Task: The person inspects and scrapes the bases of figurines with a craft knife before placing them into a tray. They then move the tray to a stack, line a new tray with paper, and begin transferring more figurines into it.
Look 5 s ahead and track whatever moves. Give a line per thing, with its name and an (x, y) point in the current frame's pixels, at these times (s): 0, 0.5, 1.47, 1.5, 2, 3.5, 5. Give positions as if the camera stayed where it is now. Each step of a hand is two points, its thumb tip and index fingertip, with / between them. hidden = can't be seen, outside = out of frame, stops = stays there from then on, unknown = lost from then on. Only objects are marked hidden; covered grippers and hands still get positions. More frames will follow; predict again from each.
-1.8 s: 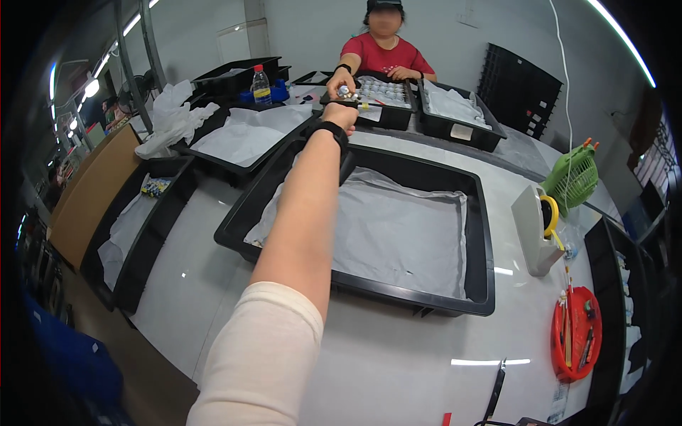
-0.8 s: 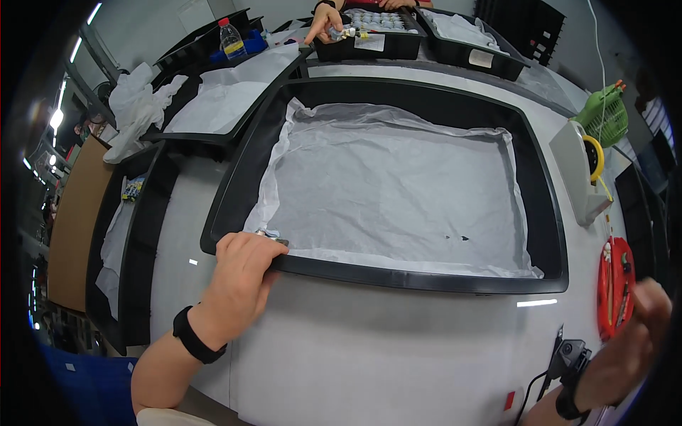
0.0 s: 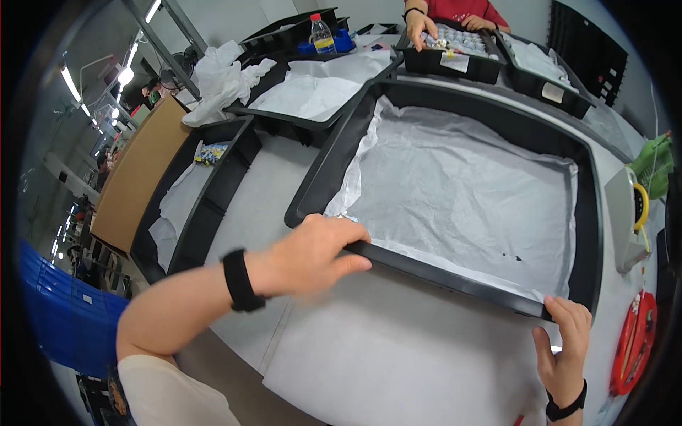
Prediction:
black tray with white liner: (460, 192) (476, 192) stops
white paper liner sheet: (460, 197) (477, 191) (476, 175) (476, 175) (480, 170) (483, 202) (483, 202)
small blue-haired figurine: (347, 218) hidden hidden hidden hidden (483, 419) (487, 424)
left hand: (357, 254)/(360, 240) (357, 221)/(363, 215) (354, 163)/(364, 154) (356, 164)/(364, 156) (366, 153)/(353, 149) (475, 412)/(497, 392) (474, 412)/(495, 387)
right hand: (544, 332)/(552, 301) (566, 375)/(583, 355) outside outside outside outside/(501, 413) outside/(512, 412)

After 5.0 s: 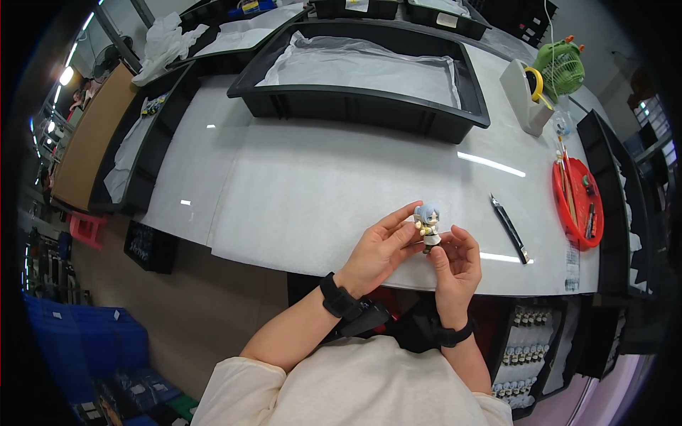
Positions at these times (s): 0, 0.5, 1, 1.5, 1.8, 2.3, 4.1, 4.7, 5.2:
small blue-haired figurine: (428, 228) (428, 227) (439, 223) (442, 224) (430, 232) (424, 231) (427, 232) (426, 233) (552, 304)
left hand: (411, 225)/(423, 204) (410, 222)/(422, 206) (410, 225)/(425, 206) (413, 226)/(425, 206) (412, 224)/(423, 208) (405, 221)/(421, 204) (402, 217)/(422, 205) (411, 235)/(421, 208) (387, 234)/(391, 203)
right hand: (436, 250)/(453, 228) (431, 254)/(452, 230) (453, 243)/(449, 229) (443, 247)/(457, 229) (426, 257)/(452, 233) (426, 258)/(452, 235) unknown

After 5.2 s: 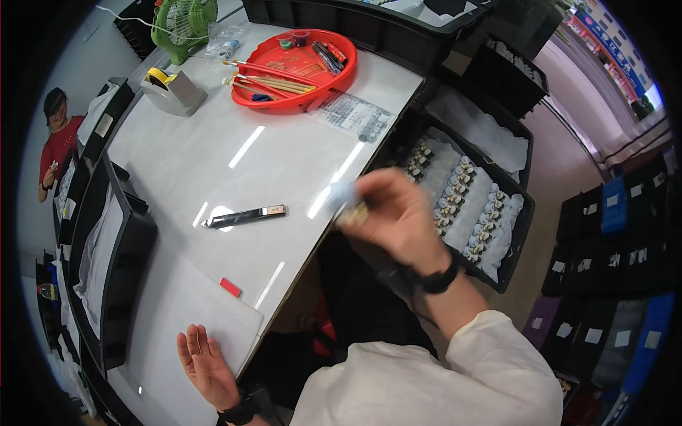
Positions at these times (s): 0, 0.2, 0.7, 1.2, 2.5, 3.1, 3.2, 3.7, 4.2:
small blue-haired figurine: (346, 204) (441, 128) (433, 138) (430, 136) hidden hidden hidden hidden hidden
small paper label: hidden hidden hidden hidden hidden hidden hidden (441, 109) (393, 96)
left hand: (197, 354)/(180, 331) (196, 353)/(181, 332) (188, 350)/(185, 339) (188, 350)/(178, 331) (229, 349)/(230, 344) (231, 350)/(231, 346) (231, 350)/(231, 346) (231, 346)/(232, 342) (234, 341)/(235, 337)
right hand: (353, 220)/(356, 193) (440, 140)/(447, 130) (436, 144)/(434, 140) (433, 259)/(440, 230) (385, 171)/(383, 152) (379, 163)/(376, 154) (383, 155)/(379, 148) (445, 107)/(445, 110) (399, 110)/(398, 91)

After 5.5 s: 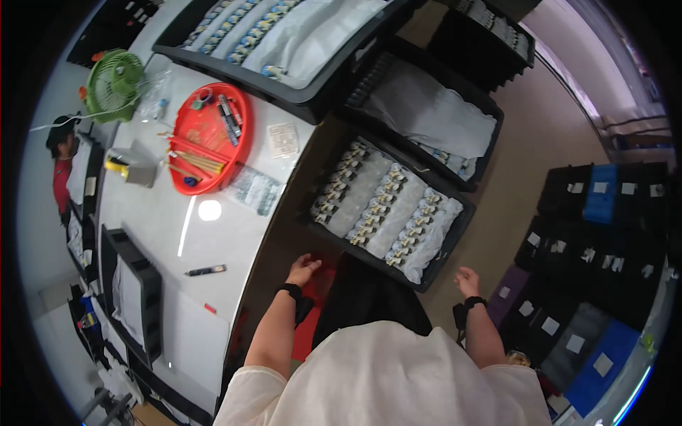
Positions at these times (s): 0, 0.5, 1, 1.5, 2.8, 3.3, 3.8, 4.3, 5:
black tray with three rows of figurines: (386, 208) (394, 209) (484, 232) (579, 220) (512, 27) (498, 36) (494, 42) (494, 42) (506, 47)
left hand: (321, 262)/(311, 254) (333, 236)/(329, 235) (400, 253)/(398, 254) (523, 206)/(520, 207) (477, 36)/(472, 36) (499, 54)/(480, 44) (495, 58)/(476, 49) (491, 61)/(473, 52) (537, 180)/(530, 186)
right hand: (460, 275)/(462, 268) (443, 243)/(449, 238) (509, 259)/(511, 254) (575, 269)/(578, 266) (545, 61)/(544, 60) (532, 70)/(531, 69) (526, 77)/(525, 77) (525, 76)/(523, 77) (565, 92)/(556, 78)

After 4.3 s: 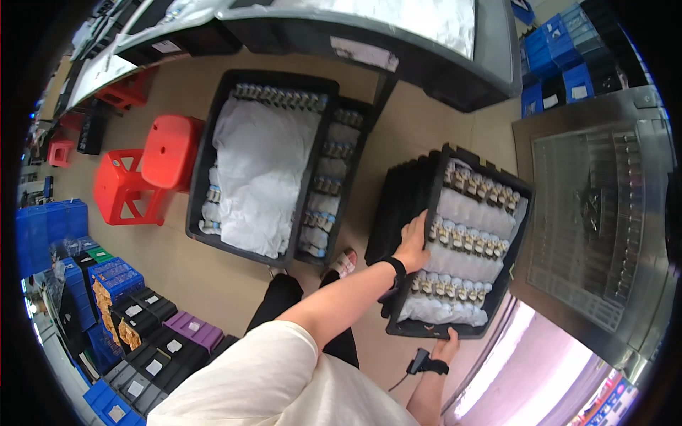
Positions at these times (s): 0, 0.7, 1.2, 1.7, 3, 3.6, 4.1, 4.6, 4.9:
black tray with white liner: (139, 48) (139, 48) (139, 48) (139, 48) (136, 49) (118, 96) (209, 205) (200, 184) (120, 129)
white paper liner sheet: (121, 25) (121, 25) (121, 25) (121, 25) (133, 51) (102, 96) (197, 201) (194, 182) (125, 135)
black tray with three rows of figurines: (464, 245) (465, 274) stops
left hand: (424, 249)/(422, 211) (225, 320)/(228, 315) (215, 350)/(214, 343) (153, 309)/(154, 305) (119, 75)/(121, 75) (93, 127)/(97, 122) (106, 141)/(114, 135) (105, 96)/(110, 95) (108, 60)/(117, 62)
right hand: (454, 331)/(455, 328) (251, 360)/(234, 326) unknown

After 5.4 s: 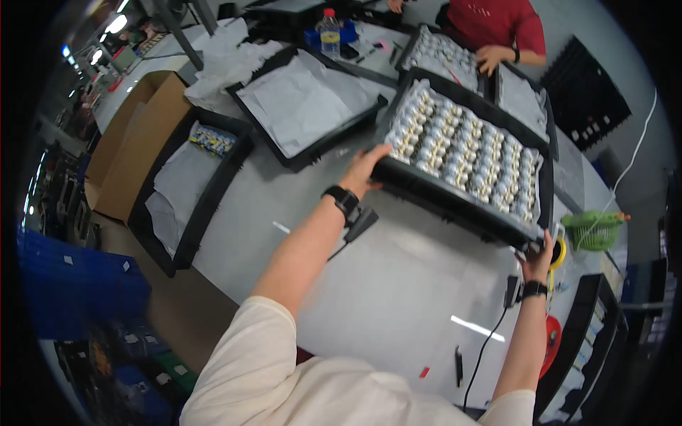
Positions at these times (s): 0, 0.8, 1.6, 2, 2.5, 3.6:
black tray with white liner: outside outside outside outside outside (466, 423)
white paper liner sheet: outside outside outside outside outside (462, 421)
stacked black trays full of figurines: (466, 158) (474, 170) (463, 179) (478, 191) stops
left hand: (393, 148)/(387, 151) (352, 149)/(352, 157) (351, 140)/(356, 153) (322, 151)/(304, 154) (470, 376)/(476, 372) (471, 406)/(475, 403)
right hand: (551, 234)/(540, 232) (544, 257)/(535, 262) (549, 255)/(538, 260) (591, 375)/(592, 368) outside outside

